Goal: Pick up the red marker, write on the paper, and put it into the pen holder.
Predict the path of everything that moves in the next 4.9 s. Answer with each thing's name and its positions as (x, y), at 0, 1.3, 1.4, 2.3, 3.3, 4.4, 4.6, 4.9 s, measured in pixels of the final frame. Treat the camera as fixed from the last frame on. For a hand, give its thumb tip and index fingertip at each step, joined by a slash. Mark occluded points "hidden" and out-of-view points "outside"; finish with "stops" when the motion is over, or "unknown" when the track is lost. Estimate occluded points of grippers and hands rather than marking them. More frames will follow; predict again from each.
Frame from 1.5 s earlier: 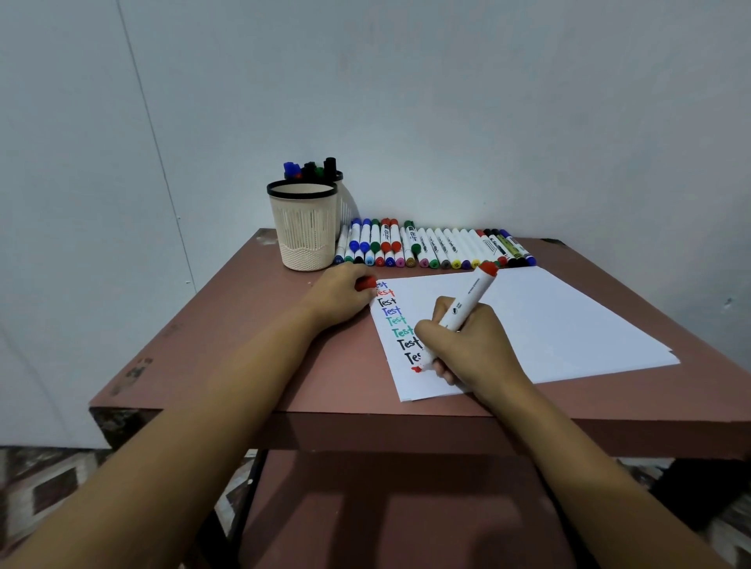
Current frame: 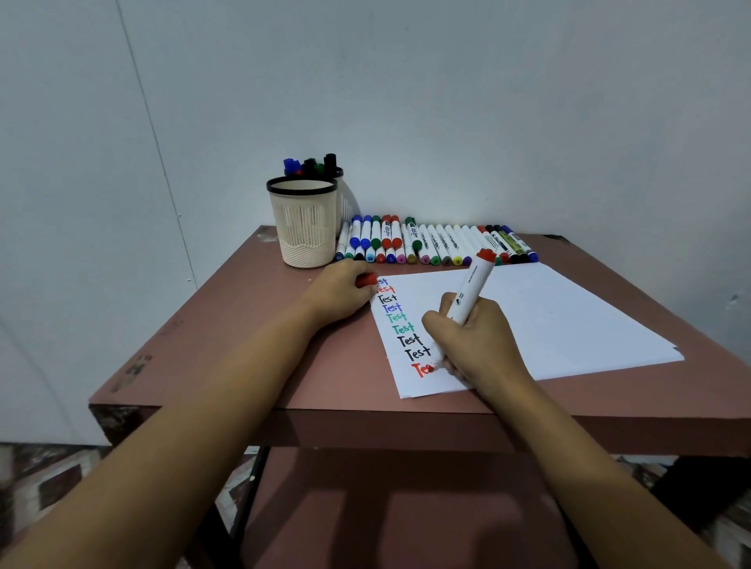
white marker with red cap: (464, 303) (508, 281) (510, 254) (425, 241) (422, 238) (316, 158) (325, 158) hidden
left hand: (377, 284)/(375, 270) (377, 276)/(386, 260) (379, 271)/(387, 252) (396, 259)/(395, 242) (399, 246)/(405, 247) (315, 146)/(312, 148) (317, 155)/(321, 145) (319, 153)/(321, 149)
right hand: (427, 311)/(448, 328) (452, 259)/(465, 287) (456, 232)/(467, 261) (408, 235)/(407, 243) (408, 230)/(404, 237) (413, 265)/(408, 270) stops

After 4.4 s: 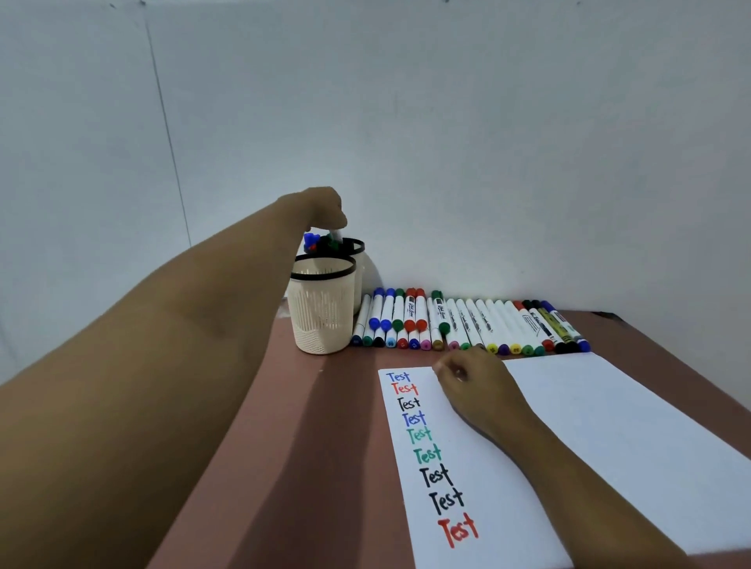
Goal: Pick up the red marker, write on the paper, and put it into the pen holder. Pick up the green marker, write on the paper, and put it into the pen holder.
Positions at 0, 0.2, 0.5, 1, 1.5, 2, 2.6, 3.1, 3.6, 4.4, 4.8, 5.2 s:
white marker with green cap: (441, 312) (441, 312) (441, 312) (441, 312) (441, 308) (441, 304) (442, 341) (444, 343) (444, 339) (478, 329) (453, 341) (451, 343)
left hand: (335, 223)/(332, 224) (337, 230)/(342, 220) (339, 229)/(342, 224) (399, 332)/(405, 328) (403, 370)/(409, 356) (404, 370)/(410, 356) (417, 364)/(413, 315) (428, 356)/(417, 357) (435, 352)/(439, 355) (371, 334)/(389, 322) (388, 343)/(380, 326) (390, 343)/(383, 328)
right hand: (439, 357)/(433, 360) (433, 358)/(429, 361) (438, 357)/(433, 361) (438, 365)/(436, 371) (444, 315)/(450, 331) (451, 307)/(456, 314) (481, 323)/(472, 331) (440, 318)/(436, 345) (442, 313)/(439, 342) (444, 342)/(446, 337) (426, 349)/(429, 349) (424, 351)/(428, 353)

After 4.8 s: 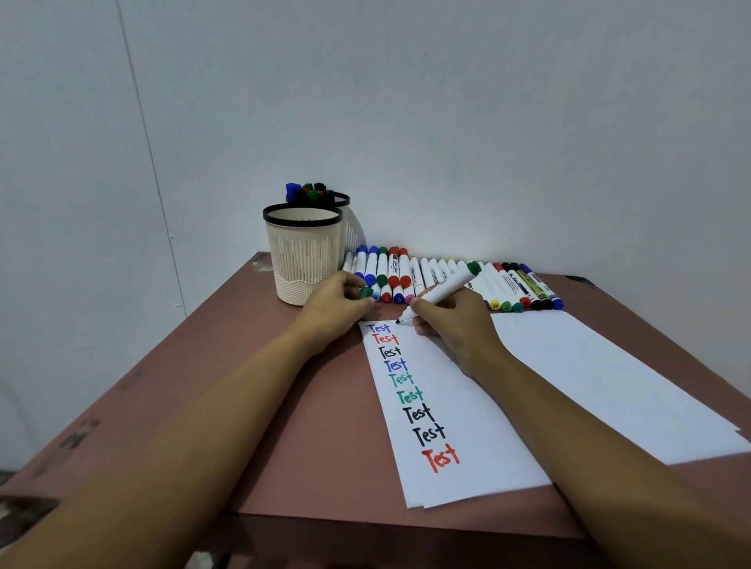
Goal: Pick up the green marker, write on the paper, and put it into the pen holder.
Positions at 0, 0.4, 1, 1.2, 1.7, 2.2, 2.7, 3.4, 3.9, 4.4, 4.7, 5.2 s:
white marker with green cap: (439, 292) (437, 295) (441, 293) (447, 291) (443, 292) (449, 291) (449, 291) (452, 288) (464, 276) (445, 279) (443, 281) (438, 277)
left hand: (374, 295)/(366, 279) (376, 295)/(369, 281) (376, 296)/(371, 283) (377, 297)/(371, 283) (378, 298)/(372, 285) (379, 299)/(373, 285) (380, 300)/(373, 286) (380, 300)/(373, 285) (394, 299)/(396, 280) (405, 299)/(409, 281) (403, 292)/(409, 288) (404, 284)/(410, 283)
right hand: (412, 301)/(415, 301) (409, 303)/(414, 304) (413, 303)/(416, 307) (419, 302)/(422, 305) (415, 301)/(420, 307) (417, 299)/(424, 303) (420, 297)/(425, 299) (420, 299)/(427, 302) (434, 271)/(434, 281) (422, 276)/(420, 290) (417, 280)/(413, 286) (422, 268)/(414, 280)

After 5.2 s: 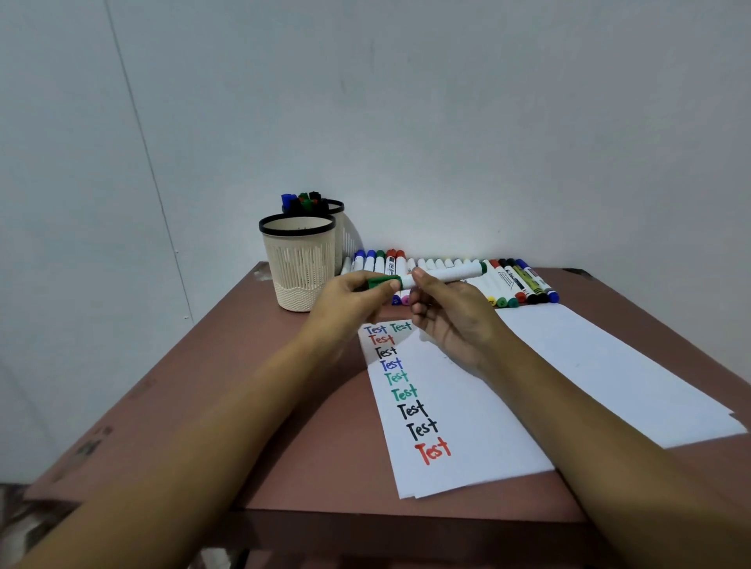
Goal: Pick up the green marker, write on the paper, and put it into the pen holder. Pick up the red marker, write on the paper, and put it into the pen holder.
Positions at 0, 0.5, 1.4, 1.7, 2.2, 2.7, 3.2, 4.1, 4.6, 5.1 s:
white marker with green cap: (428, 277) (340, 177) hidden hidden (327, 203) stops
white marker with red cap: (401, 264) (401, 264) (401, 264) (401, 264) (401, 264) (401, 264) (408, 258) (420, 289) stops
left hand: (396, 285)/(402, 284) (330, 154)/(329, 156) (331, 191)/(325, 196) (346, 182)/(347, 178) (376, 320)/(373, 314) (377, 319)/(376, 312) (375, 318)/(375, 313) (393, 300)/(392, 288) (404, 299)/(404, 289) (405, 298)/(398, 305)
right hand: (412, 269)/(405, 281) (420, 306)/(420, 309) (410, 314)/(413, 303) (412, 315)/(414, 305) (412, 318)/(417, 313) (402, 265)/(415, 272) (422, 255)/(430, 260) (420, 271)/(418, 287) (413, 274)/(411, 288) (413, 273)/(409, 286)

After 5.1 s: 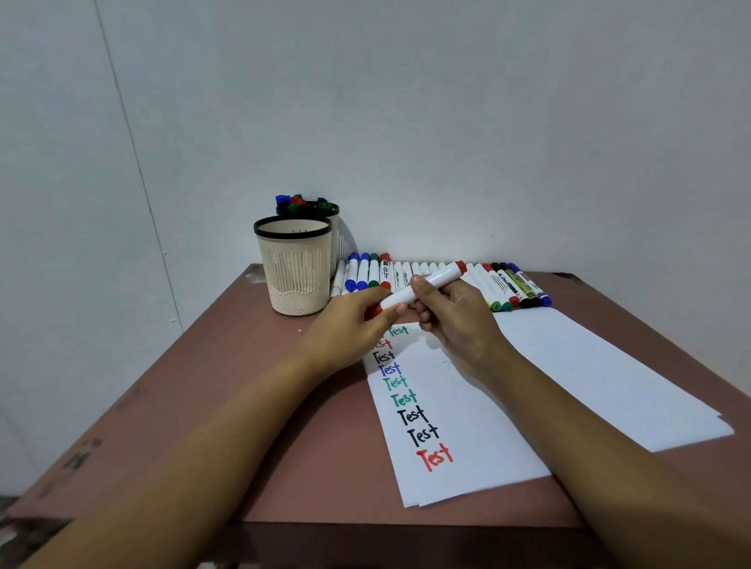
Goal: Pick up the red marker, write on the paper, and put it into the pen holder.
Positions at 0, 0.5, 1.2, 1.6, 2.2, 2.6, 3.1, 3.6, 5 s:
white marker with red cap: (417, 290) (415, 288) (442, 285) (447, 291) (433, 300) (433, 298) (436, 295) (438, 293) (445, 291)
left hand: (403, 303)/(396, 309) (409, 303)/(397, 314) (346, 293)/(355, 272) (366, 307)/(358, 282) (370, 310)/(364, 292) stops
right hand: (412, 278)/(408, 291) (410, 277)/(403, 291) (422, 281)/(432, 276) (415, 307)/(416, 304) (401, 317)/(408, 316) (399, 317)/(409, 319) (402, 311)/(410, 312) (404, 308)/(414, 307) (410, 303)/(421, 306)

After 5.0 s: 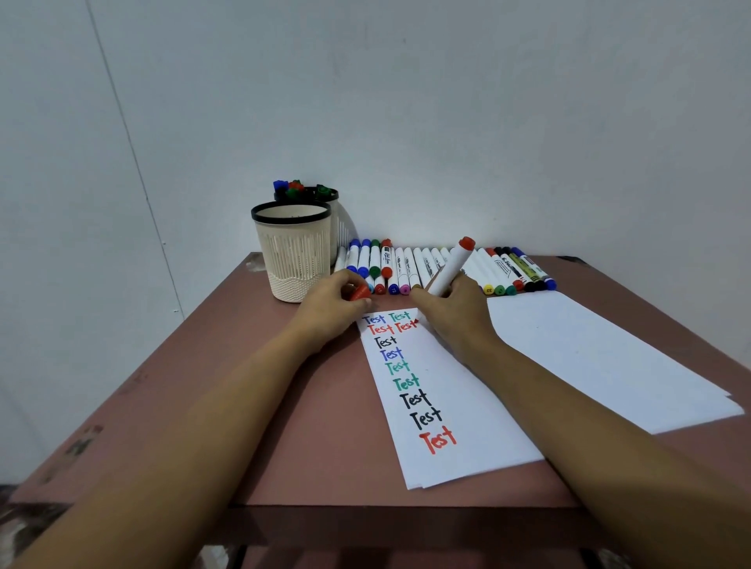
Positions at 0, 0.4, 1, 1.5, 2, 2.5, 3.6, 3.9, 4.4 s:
white marker with red cap: (447, 275) (463, 266) (436, 270) (440, 274) (437, 264) (349, 188) (312, 193) hidden hidden
left hand: (373, 295)/(369, 279) (389, 293)/(384, 267) (399, 288)/(399, 272) (400, 289)/(400, 286) (399, 276)/(402, 263) (334, 165)/(329, 160) (302, 174)/(304, 187) (325, 146)/(335, 137) (368, 309)/(366, 303)
right hand: (412, 288)/(422, 291) (435, 268)/(433, 270) (410, 264)/(417, 285) (409, 271)/(410, 283) (411, 257)/(410, 271) (409, 312)/(408, 312) (403, 310)/(402, 301) (404, 311)/(405, 306) (401, 311)/(404, 310)

